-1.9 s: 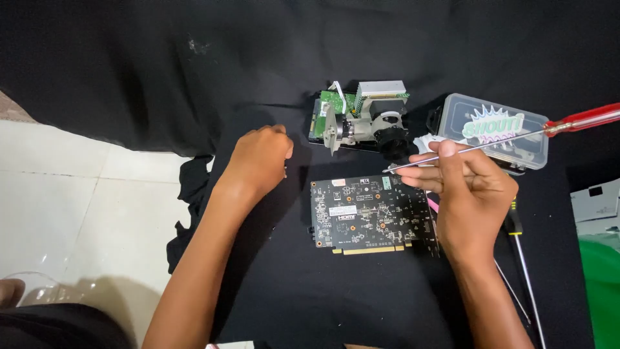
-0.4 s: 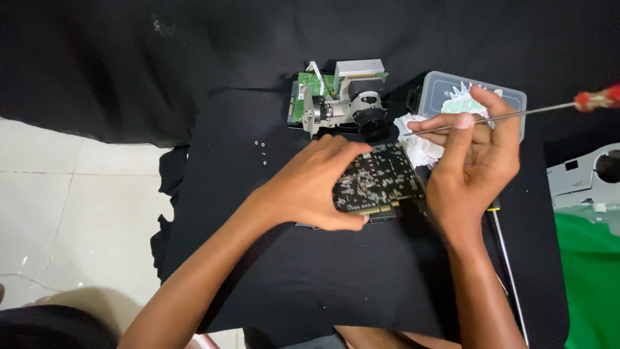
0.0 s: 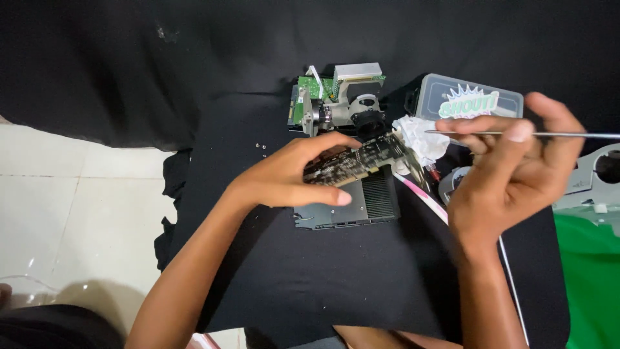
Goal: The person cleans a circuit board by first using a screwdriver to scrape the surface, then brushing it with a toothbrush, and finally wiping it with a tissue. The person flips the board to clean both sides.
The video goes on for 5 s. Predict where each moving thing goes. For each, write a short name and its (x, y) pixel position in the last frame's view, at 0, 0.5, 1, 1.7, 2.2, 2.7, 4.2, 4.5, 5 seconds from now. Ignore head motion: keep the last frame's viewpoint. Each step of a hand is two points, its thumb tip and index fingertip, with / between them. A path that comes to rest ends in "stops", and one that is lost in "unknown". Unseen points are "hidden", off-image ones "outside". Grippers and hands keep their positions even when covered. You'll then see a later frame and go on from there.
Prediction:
graphics card circuit board: (349, 165) (350, 179) (379, 201) (406, 253) (391, 257) (388, 252) (350, 209) stops
red-handled screwdriver: (547, 135) (596, 129) (514, 64) (471, 128) (462, 154) (469, 154) (441, 172) (436, 167) (436, 169)
left hand: (345, 198)/(363, 148) (321, 165)/(379, 171) (355, 202)/(388, 177) (395, 251)/(395, 218) (402, 253)/(393, 226) (388, 237)/(394, 221) (327, 168)/(371, 193) (325, 164)/(366, 199) (325, 163)/(351, 194)
right hand: (522, 120)/(529, 97) (545, 113)/(549, 94) (490, 95)/(463, 88) (466, 154)/(438, 161) (447, 192)/(413, 186) (454, 181)/(423, 167) (434, 222)/(414, 229) (432, 216)/(413, 222) (435, 214)/(411, 217)

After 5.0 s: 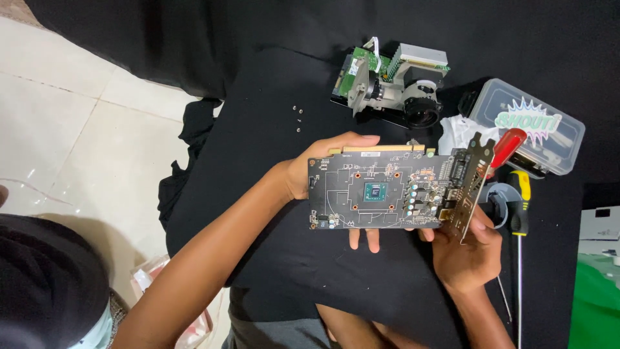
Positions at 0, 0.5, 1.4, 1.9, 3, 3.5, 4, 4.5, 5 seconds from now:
red-handled screwdriver: (488, 174) (490, 175) (523, 172) outside (558, 285) (550, 284) (547, 281) (544, 277) (539, 268)
left hand: (374, 138)/(392, 178) (371, 140)/(384, 172) (365, 130)/(384, 163) (365, 126)/(400, 166) (364, 129)/(382, 159) (370, 135)/(429, 142) (365, 135)/(388, 168) (366, 135)/(390, 168) (370, 139)/(401, 175)
right hand: (474, 221)/(444, 218) (475, 220)/(441, 225) (507, 198)/(492, 184) outside (543, 268)/(532, 269) (531, 259)/(525, 260) (531, 257)/(522, 255) (522, 249)/(514, 251) (524, 254)/(525, 247)

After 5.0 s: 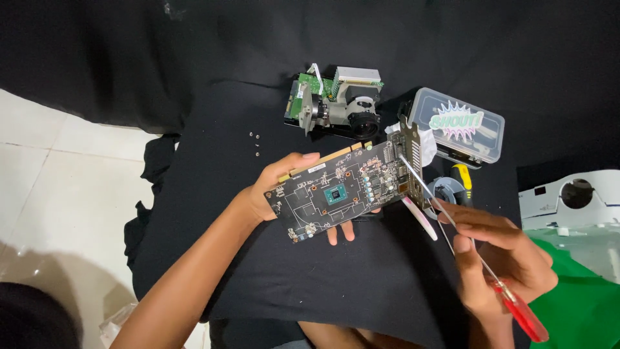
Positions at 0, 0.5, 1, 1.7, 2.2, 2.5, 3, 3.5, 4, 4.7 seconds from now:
graphics card circuit board: (344, 191) (345, 190) (343, 188) (342, 187) (345, 186) (344, 186) (345, 186) (345, 185) (344, 185) (337, 168)
red-handled screwdriver: (471, 246) (462, 244) (461, 240) (458, 238) (392, 263) (390, 262) (385, 265) (400, 283) (397, 284) (353, 233)
left hand: (317, 155)/(351, 183) (322, 155)/(374, 161) (320, 155)/(370, 179) (320, 155)/(371, 173) (320, 156)/(370, 174) (319, 157)/(368, 171) (318, 157)/(363, 185) (319, 152)/(370, 176) (316, 149)/(366, 177) (302, 132)/(336, 141)
right hand: (457, 235)/(459, 230) (445, 227)/(444, 225) (446, 223)/(446, 223) (442, 221)/(445, 221) (369, 255)/(367, 248) (368, 255)/(364, 246) (368, 262)/(361, 251) (370, 268)/(364, 270) (370, 269)/(364, 277) (330, 240)/(337, 217)

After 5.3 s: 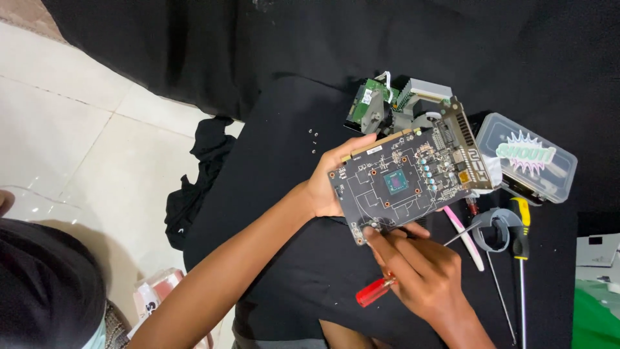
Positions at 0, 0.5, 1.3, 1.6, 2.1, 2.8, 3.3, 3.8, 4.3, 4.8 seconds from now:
red-handled screwdriver: (418, 264) (417, 265) (433, 306) (465, 288) (459, 289) stops
pink and white toothbrush: (459, 229) (459, 229) (459, 229) (459, 229) (455, 222) (539, 213) (495, 217) (498, 220) (490, 219) (467, 225)
left hand: (371, 139)/(400, 159) (373, 141)/(396, 160) (371, 138)/(427, 173) (370, 139)/(426, 164) (368, 134)/(433, 157) (366, 132)/(431, 153) (368, 137)/(433, 152) (370, 138)/(434, 153) (370, 137)/(434, 152) (370, 138)/(427, 160)
right hand: (383, 246)/(370, 231) (384, 249)/(364, 242) (355, 334)/(394, 317) (431, 272)/(435, 278) (455, 232)/(459, 229) (537, 234)/(537, 224) (498, 231)/(492, 226) (497, 234)/(489, 227) (491, 233)/(485, 230) (472, 237)/(462, 233)

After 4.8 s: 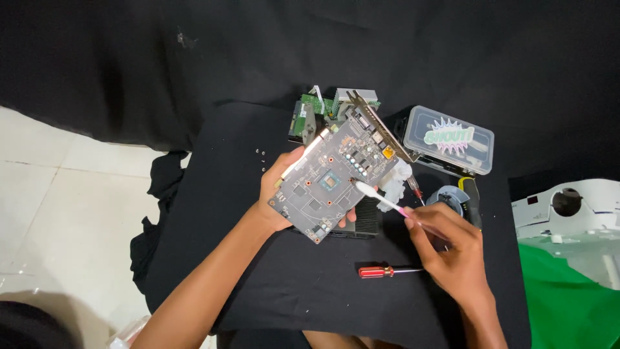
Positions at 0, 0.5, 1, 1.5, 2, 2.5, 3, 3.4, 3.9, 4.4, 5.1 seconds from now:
pink and white toothbrush: (402, 210) (381, 222) (347, 216) (333, 204) (344, 196) (349, 199) (349, 206) (380, 186) (413, 173) (417, 171) (423, 173)
left hand: (301, 149)/(357, 160) (308, 151)/(356, 147) (313, 154)/(341, 162) (313, 148)/(332, 161) (313, 152)/(355, 162) (315, 150)/(359, 165) (311, 151)/(348, 165) (315, 153)/(360, 161) (318, 160)/(361, 152) (306, 149)/(356, 141) (302, 143)/(358, 142)
right hand: (409, 221)/(401, 219) (390, 231)/(386, 231) (362, 227)/(353, 219) (347, 215)/(348, 215) (360, 207)/(354, 193) (360, 212)/(358, 205) (364, 221)/(353, 204) (382, 201)/(380, 182) (420, 186)/(420, 170) (426, 186)/(421, 172) (435, 188)/(428, 173)

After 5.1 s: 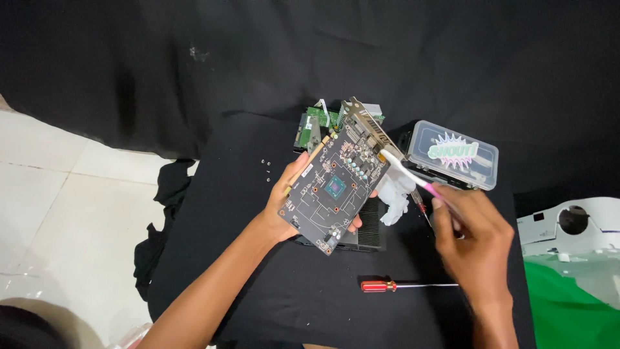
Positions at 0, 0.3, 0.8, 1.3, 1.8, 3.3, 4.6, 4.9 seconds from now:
graphics card circuit board: (337, 181) (336, 181) (332, 216) (353, 179) (333, 187) (333, 185) (339, 172) (325, 141)
pink and white toothbrush: (426, 186) (422, 184) (448, 203) (468, 212) (437, 234) (412, 229) (452, 216) (451, 217)
left hand: (308, 155)/(362, 154) (306, 154)/(359, 147) (306, 173)/(372, 204) (265, 145)/(341, 151) (309, 157)/(333, 188) (311, 149)/(301, 178) (300, 140)/(319, 144) (279, 133)/(282, 130)
right hand: (439, 202)/(432, 187) (431, 199)/(427, 185) (428, 240)/(400, 215) (414, 223)/(422, 240) (378, 257)/(370, 224) (418, 232)/(406, 244) (463, 214)/(424, 221) (461, 215)/(422, 213)

